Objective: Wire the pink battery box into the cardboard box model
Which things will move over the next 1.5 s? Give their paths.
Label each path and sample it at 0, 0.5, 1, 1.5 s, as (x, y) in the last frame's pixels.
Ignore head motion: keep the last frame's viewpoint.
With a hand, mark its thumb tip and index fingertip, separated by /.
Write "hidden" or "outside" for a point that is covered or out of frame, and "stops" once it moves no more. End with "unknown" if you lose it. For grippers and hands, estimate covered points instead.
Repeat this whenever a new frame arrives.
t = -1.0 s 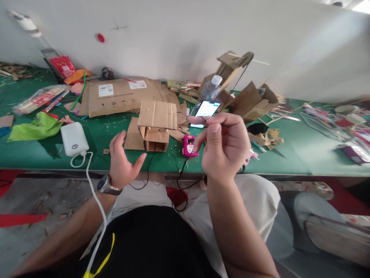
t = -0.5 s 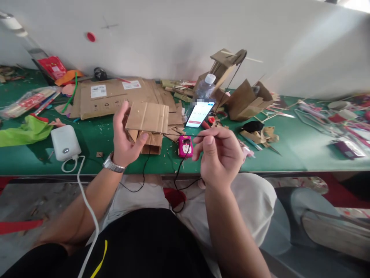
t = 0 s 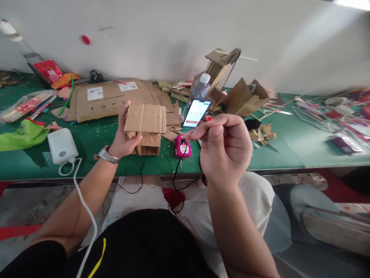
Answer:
thin black cord: (172, 135) (172, 128) (150, 140) (151, 142)
left hand: (145, 135)/(130, 103) (143, 136)/(129, 104) (141, 145)/(122, 119) (133, 166)/(131, 158)
right hand: (216, 122)/(210, 127) (254, 86)/(242, 106) (201, 136)/(195, 139) (156, 143)/(153, 141)

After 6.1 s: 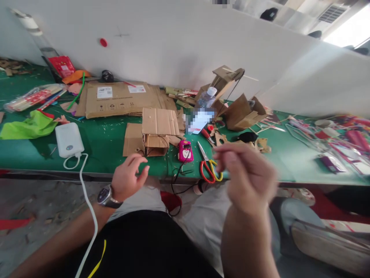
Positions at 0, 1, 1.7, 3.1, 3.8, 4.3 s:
left hand: (147, 165)/(147, 160) (138, 153)/(138, 153) (151, 161)/(149, 158) (161, 148)/(150, 118) (159, 147)/(148, 117) (156, 156)/(149, 118)

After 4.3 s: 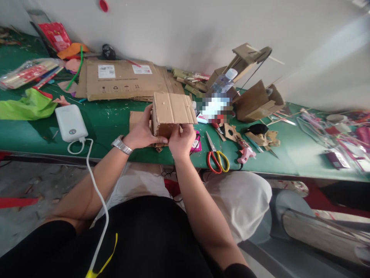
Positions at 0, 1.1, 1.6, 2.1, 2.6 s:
thin black cord: hidden hidden (175, 129) (175, 133) (176, 138)
right hand: (177, 123)/(173, 126) (173, 129)/(171, 131) (172, 125)/(172, 133) (173, 123)/(176, 136) (181, 121)/(185, 129)

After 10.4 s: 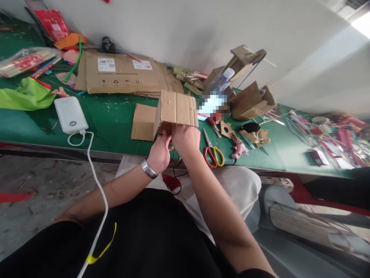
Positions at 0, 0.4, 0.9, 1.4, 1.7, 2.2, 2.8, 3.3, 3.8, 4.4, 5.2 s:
thin black cord: hidden hidden (174, 126) (169, 143) stops
left hand: (166, 129)/(174, 129) (164, 133)/(174, 130) (167, 148)/(168, 146) (171, 150)/(164, 158) (172, 152)/(166, 158) (171, 157)/(166, 163) (169, 157)/(165, 164) (168, 158)/(165, 163) (167, 157)/(162, 162) (165, 156)/(159, 163) (165, 162)/(161, 164)
right hand: (174, 126)/(174, 129) (176, 126)/(176, 129) (182, 128)/(177, 127) (168, 151)/(165, 150) (169, 149)/(166, 151) (172, 145)/(170, 149) (170, 145)/(166, 150) (171, 147)/(167, 152) (171, 148)/(167, 154) (166, 153)/(166, 155) (168, 146)/(168, 153)

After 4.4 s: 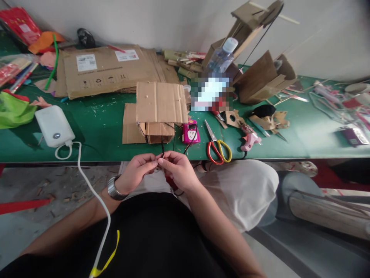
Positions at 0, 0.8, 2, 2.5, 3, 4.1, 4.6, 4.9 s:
left hand: (159, 161)/(154, 168) (159, 167)/(156, 170) (160, 173)/(154, 178) (156, 165)/(154, 170) (159, 168)/(156, 173) (157, 162)/(152, 170) (157, 164)/(154, 168) (156, 170)/(152, 172)
right hand: (157, 160)/(159, 160) (158, 151)/(161, 156) (158, 140)/(161, 146) (155, 151)/(153, 155) (157, 154)/(160, 159) (155, 164)/(156, 161) (155, 161)/(159, 164) (158, 157)/(161, 162)

